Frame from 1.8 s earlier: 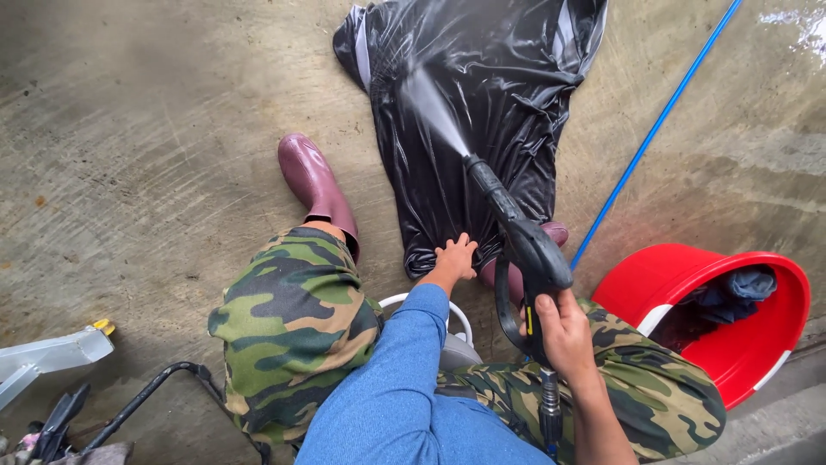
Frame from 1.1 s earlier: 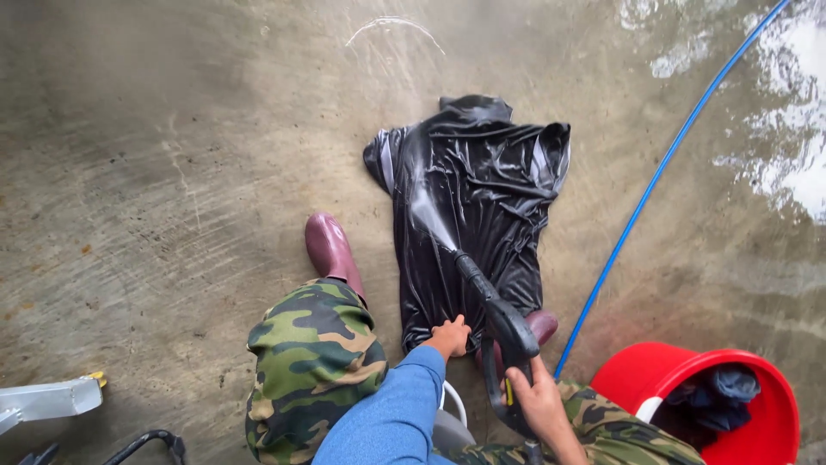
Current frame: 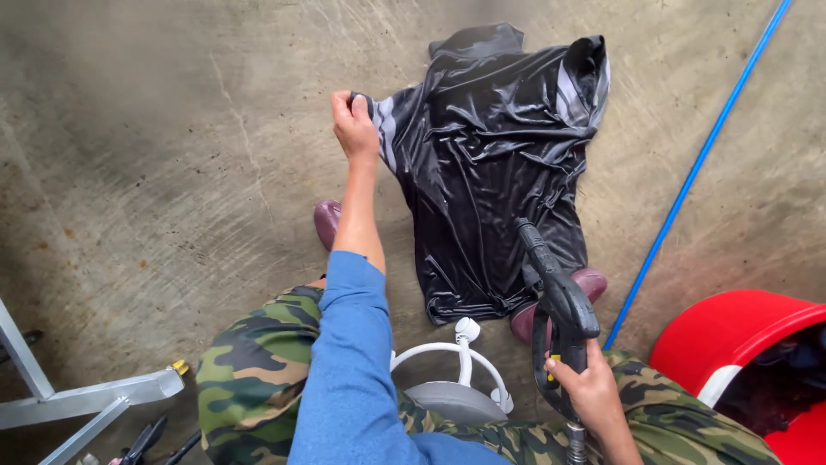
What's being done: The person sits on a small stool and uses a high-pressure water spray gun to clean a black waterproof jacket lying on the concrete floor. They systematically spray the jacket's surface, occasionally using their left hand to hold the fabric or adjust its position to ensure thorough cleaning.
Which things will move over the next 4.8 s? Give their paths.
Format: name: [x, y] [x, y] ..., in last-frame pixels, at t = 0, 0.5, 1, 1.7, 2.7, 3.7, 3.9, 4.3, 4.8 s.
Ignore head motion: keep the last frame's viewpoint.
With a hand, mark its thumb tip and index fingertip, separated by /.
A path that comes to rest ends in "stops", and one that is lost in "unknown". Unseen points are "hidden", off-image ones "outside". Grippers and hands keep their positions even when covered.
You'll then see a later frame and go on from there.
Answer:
black jacket with grey stripes: [497, 168] [480, 156] [472, 148] [476, 173] [488, 186] [484, 185] stops
black pressure spray gun: [563, 307] [557, 314] [554, 308] [550, 348] [663, 359] [714, 337] [712, 329] [705, 369] [659, 280]
left hand: [359, 99]/[359, 102] [311, 140]/[307, 130] [435, 270]/[448, 259] [470, 305]/[472, 289] [478, 310]/[481, 290] [504, 311]/[525, 294] [502, 314]/[524, 295] [501, 316]/[524, 306] [501, 316]/[520, 309]
right hand: [549, 360]/[558, 336] [544, 369]/[559, 334] [543, 361]/[553, 332] [560, 414]/[542, 385] [657, 413]/[653, 380] [718, 375]/[712, 361] [721, 374]/[710, 359] [712, 407]/[707, 392] [655, 319]/[654, 307]

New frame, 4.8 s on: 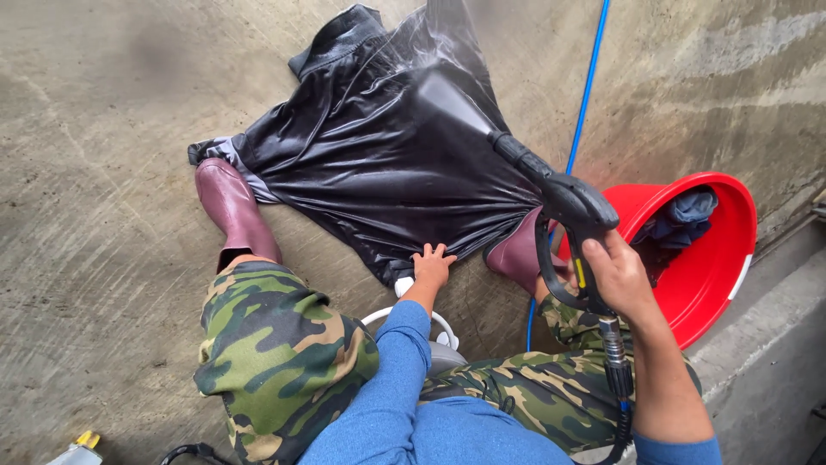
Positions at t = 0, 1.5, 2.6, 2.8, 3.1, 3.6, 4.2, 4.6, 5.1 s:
black pressure spray gun: [573, 209] [562, 237] [535, 259] [513, 256] [501, 249] [469, 270] [439, 291] [404, 291] [427, 291]
left hand: [439, 271]/[454, 260] [441, 272]/[454, 262] [438, 252]/[449, 228] [430, 249]/[434, 224] [432, 255]/[435, 230] [431, 253]/[434, 232] [419, 243]/[410, 216] stops
right hand: [577, 244]/[573, 233] [564, 279]/[561, 261] [554, 302]/[548, 292] [530, 290]/[526, 284] [517, 292]/[512, 284] [494, 309]/[492, 282] [460, 325]/[459, 290] [431, 329]/[427, 287] [451, 327]/[451, 289]

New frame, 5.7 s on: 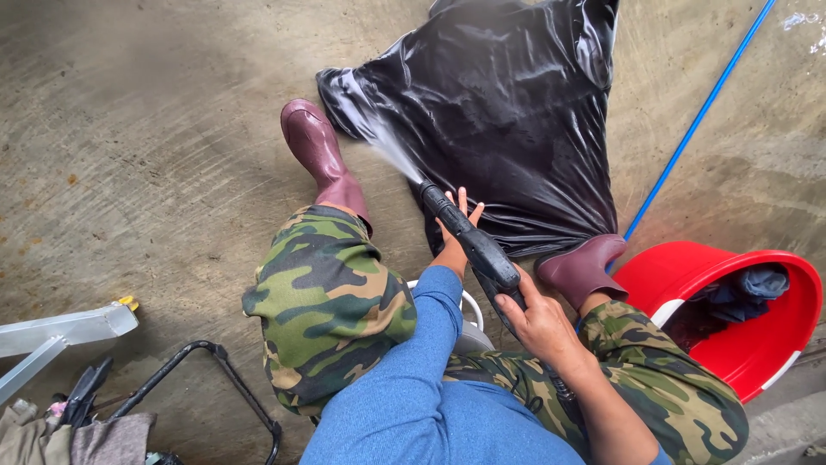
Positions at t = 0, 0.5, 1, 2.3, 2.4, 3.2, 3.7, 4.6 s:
black pressure spray gun: [484, 256] [474, 253] [530, 263] [720, 207] [713, 220] [720, 184] [685, 227] [664, 225]
left hand: [479, 234]/[481, 206] [479, 241]/[480, 209] [480, 226]/[481, 209] [506, 231]/[515, 226] stops
right hand: [500, 295]/[507, 261] [490, 292]/[494, 256] [541, 309]/[544, 284] [709, 235]/[696, 233] [707, 246]/[693, 242] [723, 210]/[707, 216] [677, 244]/[670, 247] [667, 256]/[667, 245]

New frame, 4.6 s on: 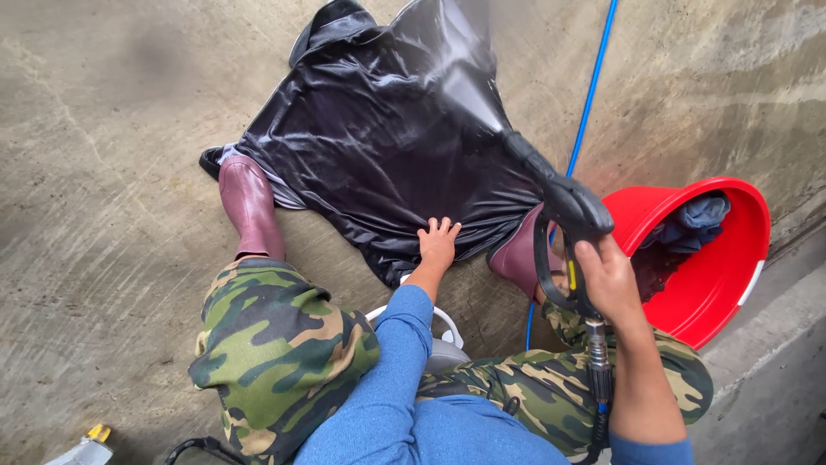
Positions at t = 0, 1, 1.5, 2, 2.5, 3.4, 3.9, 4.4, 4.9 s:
black pressure spray gun: [572, 213] [564, 238] [525, 252] [535, 250] [620, 215] [631, 136] [630, 142] [606, 199] [615, 240]
left hand: [446, 242]/[458, 227] [444, 244]/[457, 229] [444, 247]/[456, 233] [446, 246]/[457, 233] [444, 249]/[456, 232] [443, 250]/[456, 232] [444, 249]/[456, 232] [432, 251]/[447, 232] [390, 263]/[399, 251]
right hand: [582, 245]/[581, 230] [573, 275]/[566, 265] [538, 282]/[539, 280] [550, 290]/[543, 288] [622, 243]/[613, 239] [642, 162]/[627, 165] [641, 170]/[632, 170] [618, 233]/[611, 218] [608, 261]/[616, 252]

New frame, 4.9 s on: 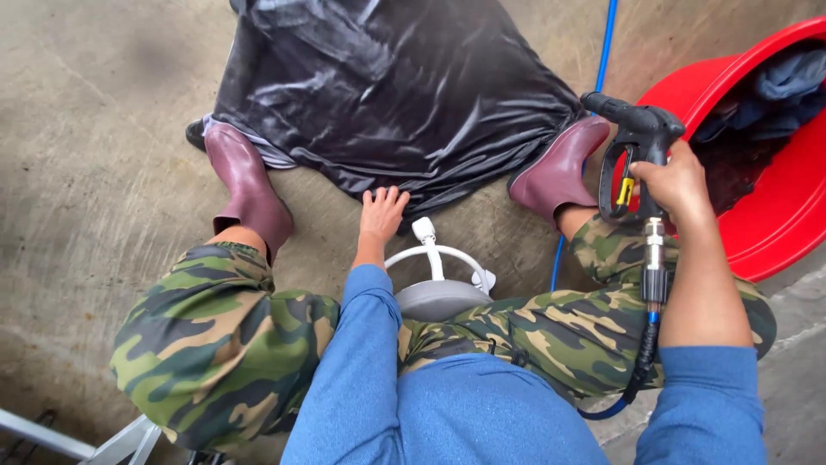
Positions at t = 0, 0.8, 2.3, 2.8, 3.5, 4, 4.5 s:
black jacket with grey stripes: [381, 84] [428, 69] [561, 142] [497, 66] outside [368, 5] [368, 5]
black pressure spray gun: [640, 136] [543, 152] [543, 152] [543, 152] [543, 152] [529, 136] [641, 135]
left hand: [398, 212]/[404, 198] [442, 111]/[441, 109] [210, 186]/[214, 181] unknown
right hand: [636, 166]/[651, 151] [471, 99]/[480, 108] [722, 90]/[747, 71] unknown

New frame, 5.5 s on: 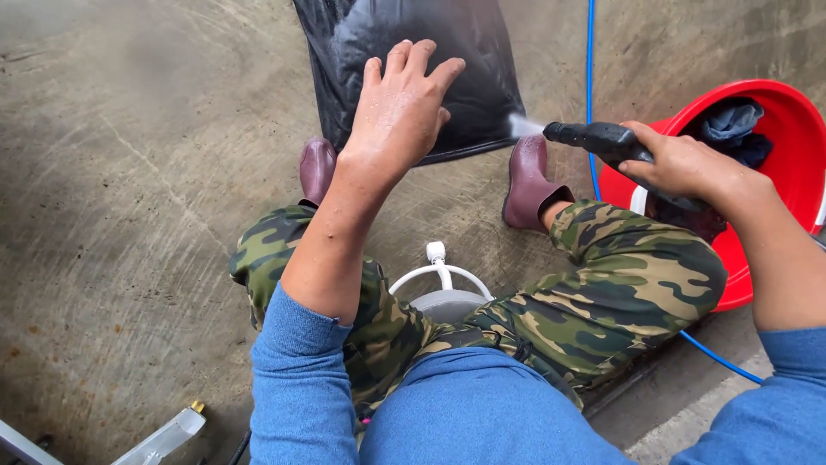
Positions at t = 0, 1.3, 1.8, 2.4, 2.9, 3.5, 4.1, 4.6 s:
black jacket with grey stripes: [419, 32] [419, 32] [419, 32] [419, 32] [419, 32] [419, 32] [419, 32] [403, 43]
black pressure spray gun: [613, 145] [561, 150] [542, 152] [517, 151] [525, 141] [533, 140] [560, 127] [585, 115]
left hand: [435, 114]/[454, 64] [385, 124]/[395, 70] [322, 142]/[326, 91] [294, 166]/[288, 133] [291, 245]/[293, 240] [279, 279]/[276, 272] [436, 146]/[436, 145] [442, 187]/[441, 147]
right hand: [624, 167]/[620, 131] [584, 174]/[575, 138] [571, 175]/[557, 136] [550, 169]/[535, 129] [555, 161]/[539, 123] [557, 166]/[540, 130] unknown

